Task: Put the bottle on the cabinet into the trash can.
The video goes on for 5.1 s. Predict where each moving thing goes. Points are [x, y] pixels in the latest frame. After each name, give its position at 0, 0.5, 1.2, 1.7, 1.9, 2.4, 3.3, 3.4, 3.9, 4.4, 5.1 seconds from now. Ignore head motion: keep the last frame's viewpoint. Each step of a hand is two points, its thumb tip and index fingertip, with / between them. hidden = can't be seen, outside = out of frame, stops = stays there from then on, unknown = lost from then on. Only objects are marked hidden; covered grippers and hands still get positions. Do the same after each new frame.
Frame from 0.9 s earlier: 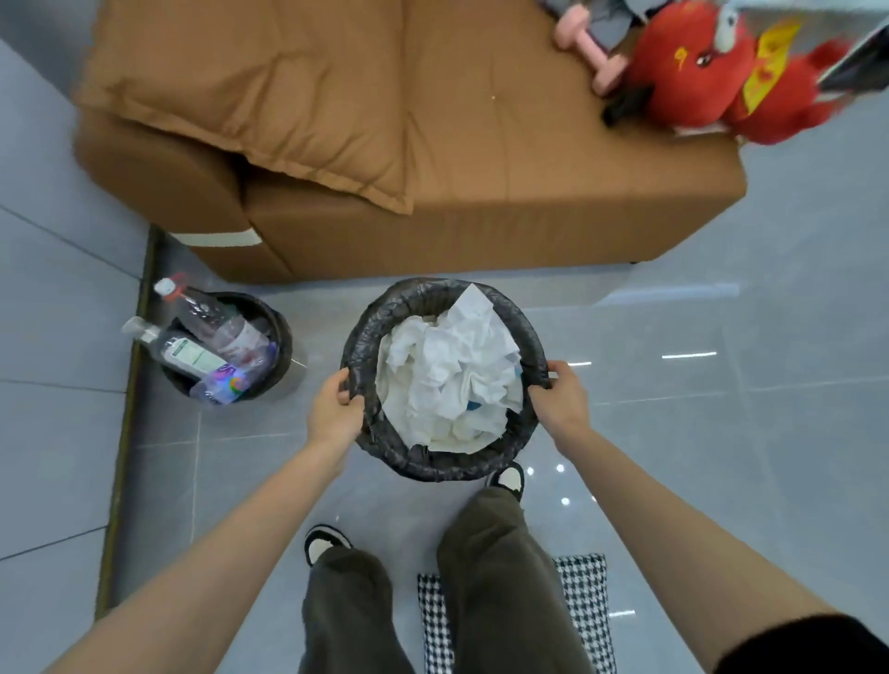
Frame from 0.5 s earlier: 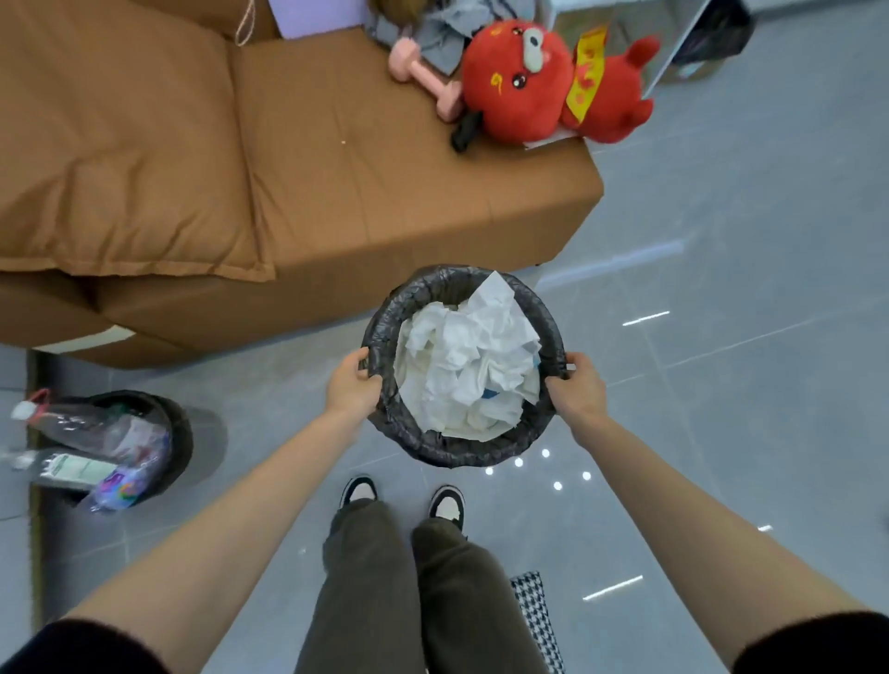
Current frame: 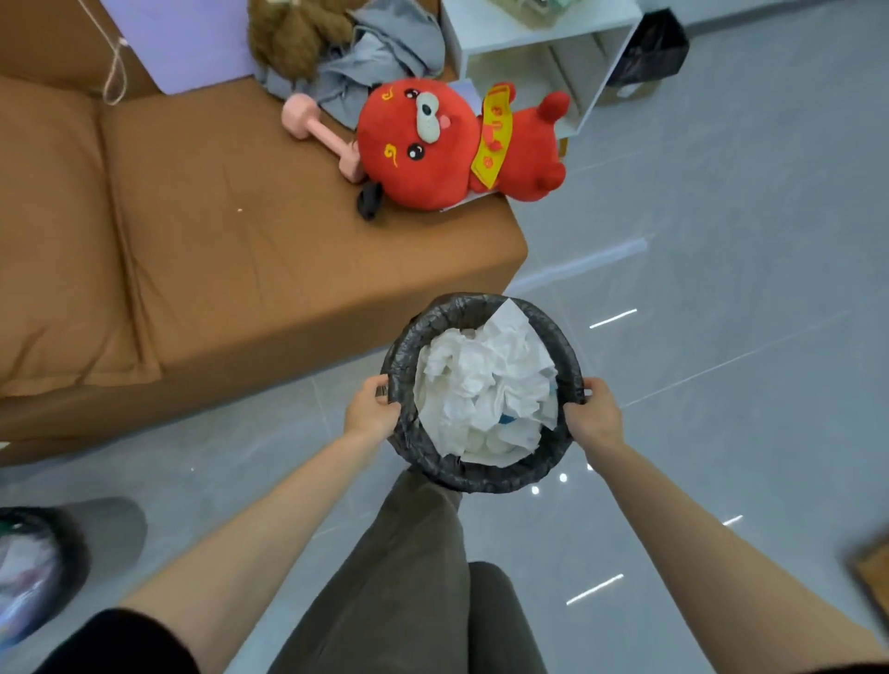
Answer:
black trash can with crumpled white tissues: [482, 392] [505, 363] [488, 361] stops
black trash can with plastic bottles: [28, 573] [28, 573] [28, 573] [28, 573] [28, 573] [28, 573] [28, 573] [28, 573] [15, 561] [45, 543] [241, 471]
left hand: [396, 401]/[388, 377] [458, 366]/[445, 353] [459, 373]/[447, 362] [461, 372]/[452, 361] [433, 381]/[417, 376] [289, 535]/[274, 528] outside outside outside outside/[1, 603] [178, 517]/[184, 504]
right hand: [574, 403]/[573, 385] [573, 348]/[567, 340] [536, 357]/[530, 347] [513, 365]/[509, 355] [493, 372]/[486, 365] [350, 463]/[342, 455] [42, 563]/[50, 552] [30, 555]/[43, 541] [68, 530]/[71, 517] [109, 527]/[103, 511] [298, 490]/[300, 471]

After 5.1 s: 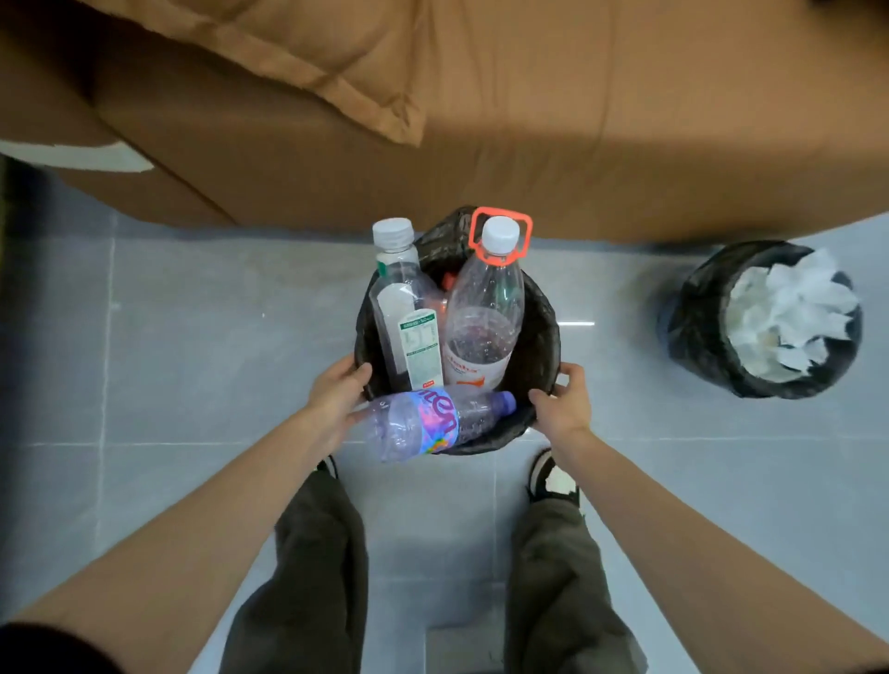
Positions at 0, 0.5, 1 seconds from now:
black trash can with plastic bottles: [457, 338] [628, 318] [673, 303]
left hand: [370, 366]/[375, 351] [557, 336]/[557, 323] [601, 320]/[611, 311]
right hand: [533, 396]/[545, 371] [679, 391]/[697, 356] [734, 362]/[729, 328]

